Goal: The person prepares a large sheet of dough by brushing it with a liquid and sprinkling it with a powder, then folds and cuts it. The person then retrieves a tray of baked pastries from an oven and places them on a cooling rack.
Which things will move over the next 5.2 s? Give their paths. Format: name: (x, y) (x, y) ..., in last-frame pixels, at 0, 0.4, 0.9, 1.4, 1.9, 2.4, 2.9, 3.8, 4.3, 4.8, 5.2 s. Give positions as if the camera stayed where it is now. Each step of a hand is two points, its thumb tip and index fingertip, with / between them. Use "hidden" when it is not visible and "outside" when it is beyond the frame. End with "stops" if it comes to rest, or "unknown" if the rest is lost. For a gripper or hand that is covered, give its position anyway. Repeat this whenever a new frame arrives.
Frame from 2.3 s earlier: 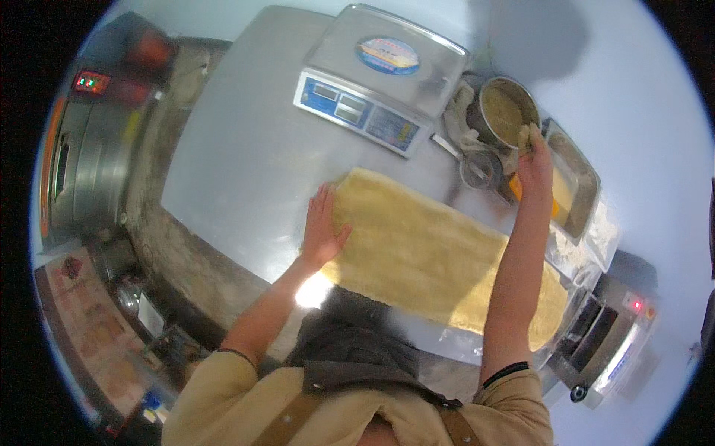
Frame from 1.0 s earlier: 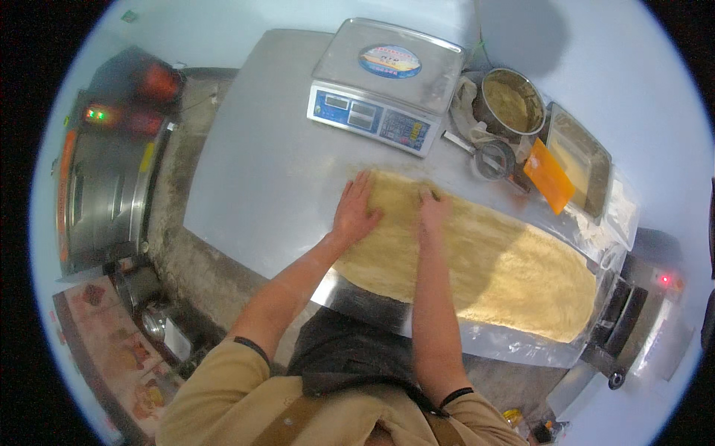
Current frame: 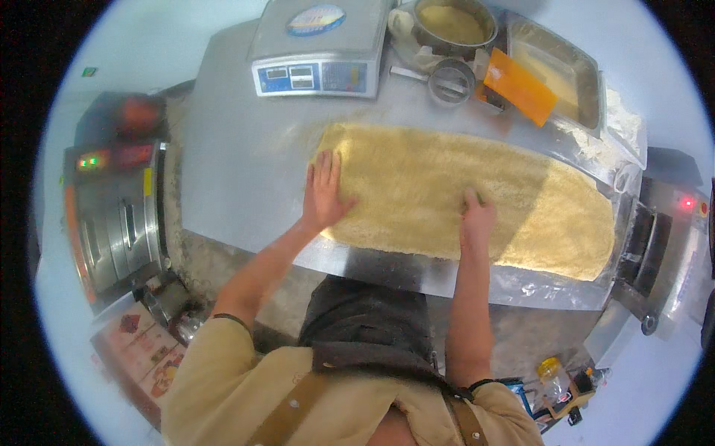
small oil brush: (476, 195) (439, 200) (412, 233) (408, 227) (472, 14) hidden hidden hidden hidden hidden hidden
left hand: (360, 203)/(344, 160) (359, 219)/(344, 181) (324, 220)/(314, 189) (328, 221)/(317, 191) (351, 224)/(327, 190) (344, 226)/(311, 202) (379, 165)/(355, 128) (509, 192)/(513, 149) (531, 190)/(546, 150) (535, 209)/(549, 171) (475, 248)/(486, 205)
right hand: (473, 188)/(474, 183) (417, 194)/(421, 193) (394, 231)/(399, 224) (397, 222)/(403, 214) (471, 9)/(479, 3) (359, 202)/(347, 170) (406, 211)/(409, 179) (544, 191)/(565, 182) (557, 192)/(564, 163) (580, 217)/(598, 201) (524, 235)/(538, 212)

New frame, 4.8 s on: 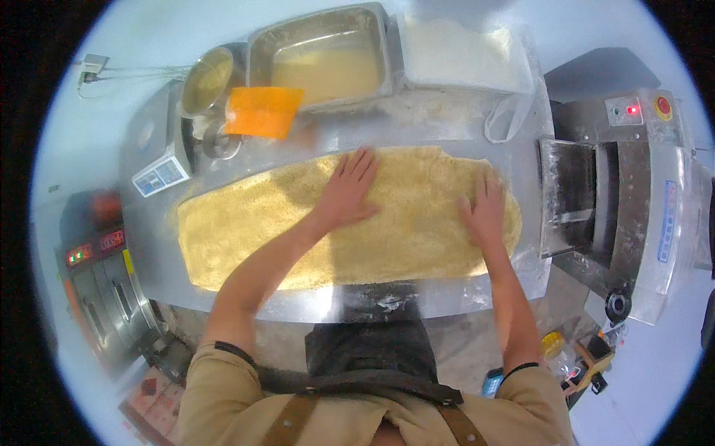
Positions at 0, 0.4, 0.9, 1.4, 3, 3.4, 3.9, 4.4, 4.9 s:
left hand: (378, 210)/(378, 161) (327, 269)/(315, 226) (237, 262)/(204, 247) (218, 257)/(192, 245) (414, 32)/(412, 37) (423, 29)/(429, 34) (470, 152)/(468, 153) (458, 172)/(460, 152) (358, 155)/(366, 140)
right hand: (457, 195)/(478, 165) (382, 241)/(393, 210) (257, 278)/(243, 252) (449, 233)/(473, 215) (444, 29)/(436, 40) (466, 27)/(452, 34) (500, 154)/(489, 151) (461, 186)/(471, 162) (367, 178)/(370, 151)

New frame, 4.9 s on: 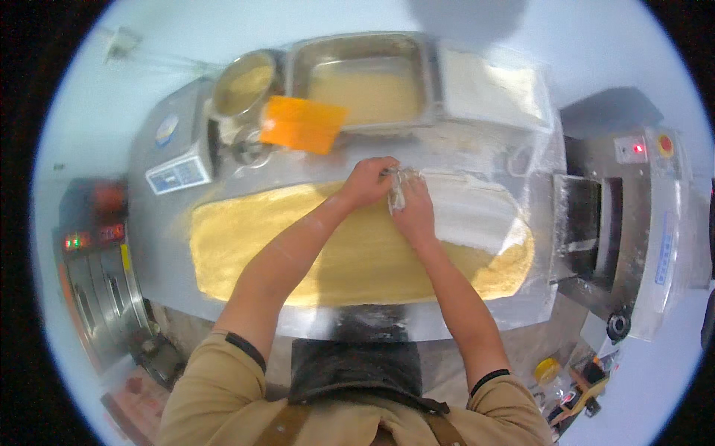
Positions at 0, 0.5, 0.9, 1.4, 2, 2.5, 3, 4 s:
left hand: (389, 178)/(396, 164) (237, 204)/(239, 191) (200, 221)/(202, 203) (206, 246)/(204, 228) (265, 237)/(252, 212) (392, 216)/(384, 187) (502, 246)/(509, 221) (294, 295)/(271, 276)
right hand: (395, 201)/(401, 176) (254, 217)/(250, 199) (212, 230)/(205, 210) (231, 261)/(213, 244) (337, 262)/(333, 244) (445, 308)/(450, 295) (500, 305)/(508, 294) (377, 247)/(385, 218)

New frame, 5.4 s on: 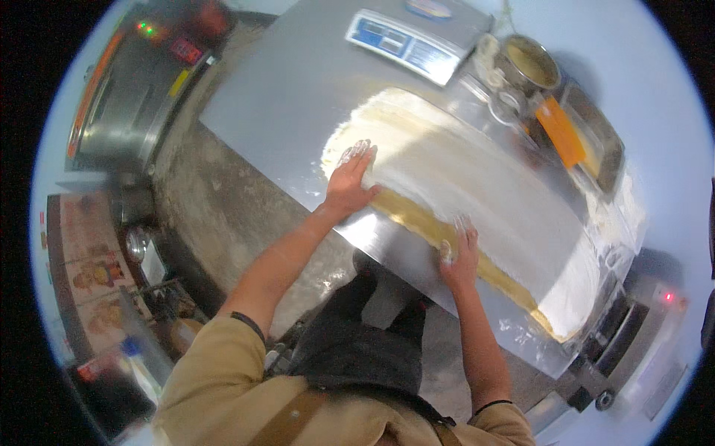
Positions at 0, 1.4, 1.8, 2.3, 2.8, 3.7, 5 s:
left hand: (377, 191)/(372, 150) (578, 305)/(592, 279) (548, 240)/(555, 206) (467, 246)/(468, 201) (381, 181)/(362, 140) (376, 169)/(358, 137) (430, 159)/(422, 118)
right hand: (442, 242)/(453, 217) (535, 355)/(545, 349) (552, 310)/(570, 303) (498, 257)/(519, 234) (518, 240)/(537, 235) (417, 133)/(419, 108) (455, 160)/(474, 142)

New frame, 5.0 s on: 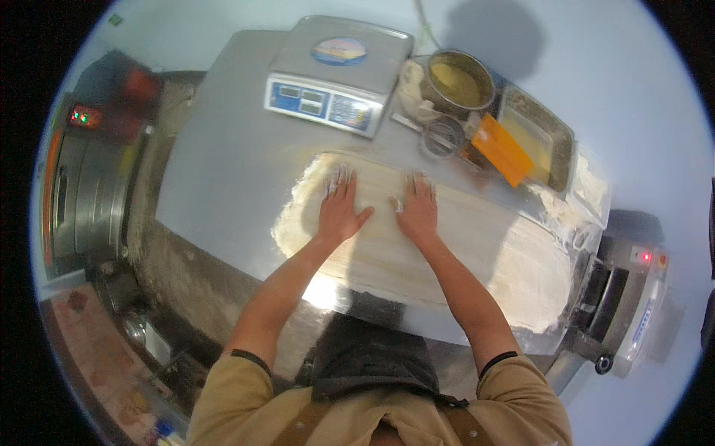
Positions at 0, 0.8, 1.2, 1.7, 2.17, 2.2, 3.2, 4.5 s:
large sheet of dough: (419, 240) (419, 240) (419, 240) (419, 240) (419, 240) (419, 240) (419, 240) (454, 232)
left hand: (370, 209)/(352, 171) (490, 229)/(490, 190) (526, 234)/(531, 200) (540, 268)/(548, 237) (532, 304)/(550, 284) (528, 307)/(547, 287) (340, 259)/(309, 230) (403, 271)/(394, 260)
right hand: (395, 200)/(410, 176) (524, 246)/(543, 234) (535, 271)/(552, 260) (537, 278)/(553, 265) (530, 304)/(549, 298) (530, 304)/(549, 297) (366, 289)/(372, 255) (427, 182)/(414, 177)

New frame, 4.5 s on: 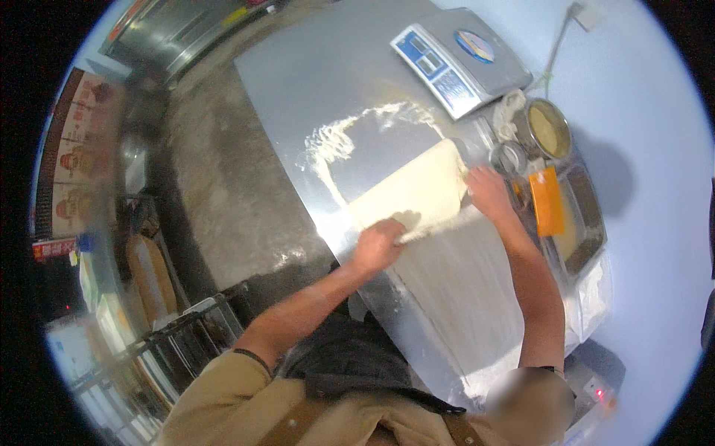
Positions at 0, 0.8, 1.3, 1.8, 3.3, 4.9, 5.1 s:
large sheet of dough: (452, 262) (445, 256) (442, 252) (437, 241) (432, 258) (449, 265) (445, 262)
left hand: (400, 243)/(399, 227) (412, 264)/(414, 248) (438, 311)/(447, 283) (455, 320)/(460, 294) (407, 211)/(380, 179) (454, 350)/(463, 340) (452, 354)/(471, 329)
right hand: (470, 187)/(463, 176) (504, 358)/(516, 361) (503, 357)/(510, 357) (478, 287)/(493, 284) (418, 167)/(417, 144) (517, 313)/(519, 307) (517, 296)/(531, 287)

